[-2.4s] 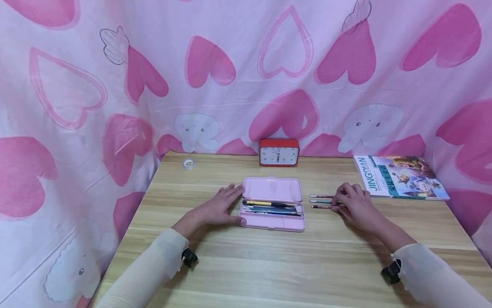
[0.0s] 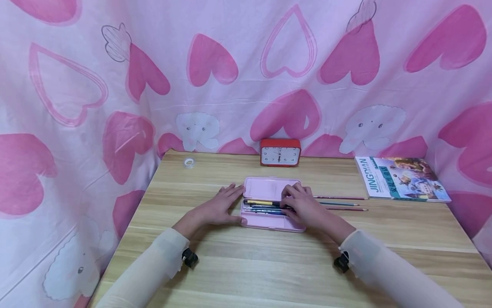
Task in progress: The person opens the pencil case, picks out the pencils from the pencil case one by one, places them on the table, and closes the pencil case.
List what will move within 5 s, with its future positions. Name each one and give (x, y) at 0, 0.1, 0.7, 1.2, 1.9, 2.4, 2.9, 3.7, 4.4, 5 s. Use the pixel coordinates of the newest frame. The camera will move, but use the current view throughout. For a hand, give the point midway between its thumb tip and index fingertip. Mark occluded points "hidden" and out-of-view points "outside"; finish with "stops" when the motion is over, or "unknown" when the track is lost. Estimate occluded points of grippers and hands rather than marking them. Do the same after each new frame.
dark blue pencil: (271, 211) (271, 211) (271, 209) (274, 205) (301, 200) (326, 200) (335, 204) (338, 206) stops
right hand: (282, 213) (281, 213) (282, 213) (286, 209) (309, 204) (335, 204) (349, 207) (353, 207) (350, 206) (329, 201)

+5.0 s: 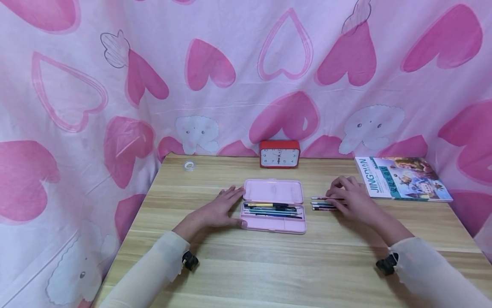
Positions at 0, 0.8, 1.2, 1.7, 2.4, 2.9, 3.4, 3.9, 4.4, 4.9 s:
right hand: (329, 202) (294, 211) (290, 216) (290, 216) (289, 216) (289, 217) (291, 218) (290, 215) (290, 216) (297, 215)

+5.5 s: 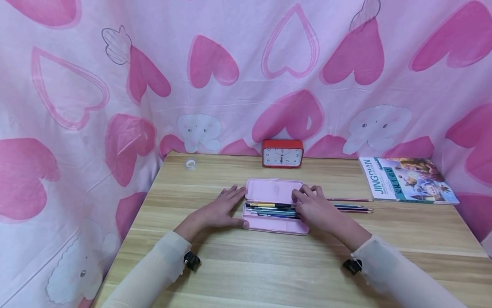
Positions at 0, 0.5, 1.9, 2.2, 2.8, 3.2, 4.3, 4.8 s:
teal pencil: (274, 211) (275, 211) (299, 206) (310, 208) (337, 215) (343, 218) stops
right hand: (301, 219) (301, 219) (324, 211) (335, 215) (365, 222) (371, 223) (370, 219) (343, 210)

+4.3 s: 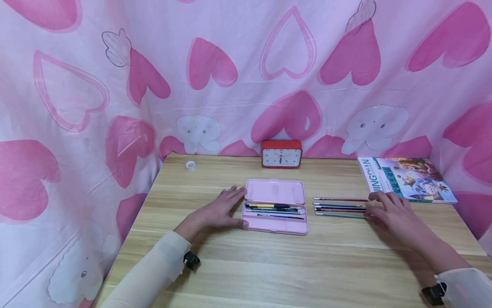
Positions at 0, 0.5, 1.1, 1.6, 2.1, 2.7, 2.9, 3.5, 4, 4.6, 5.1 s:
right hand: (369, 218) (342, 209) (305, 213) (294, 219) (293, 222) (292, 223) (293, 223) (293, 222) (294, 223) (294, 221) (297, 217)

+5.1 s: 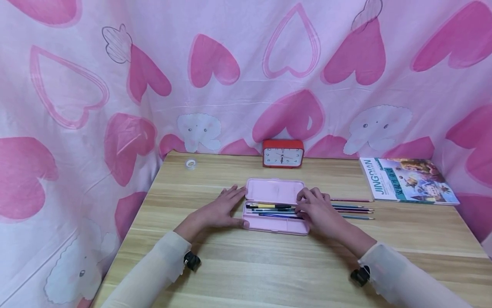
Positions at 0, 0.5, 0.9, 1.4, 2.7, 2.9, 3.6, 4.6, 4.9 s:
teal pencil: (274, 210) (273, 211) (274, 210) (278, 206) (335, 206) (340, 203) stops
right hand: (298, 217) (302, 218) (301, 216) (304, 213) (366, 213) (371, 211) (373, 208) (313, 204) (291, 213)

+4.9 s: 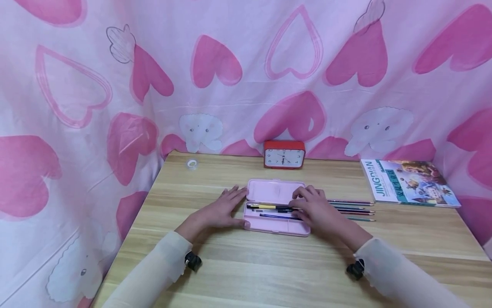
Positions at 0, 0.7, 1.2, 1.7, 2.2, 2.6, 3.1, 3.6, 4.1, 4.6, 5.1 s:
pale silver pencil: (274, 204) (274, 204) (273, 205) (274, 204) (277, 204) (299, 203) (335, 215) (343, 221) (345, 221) stops
right hand: (292, 213) (294, 214) (296, 215) (295, 214) (302, 211) (323, 207) (358, 220) (365, 226) (367, 226) (364, 225) (320, 216)

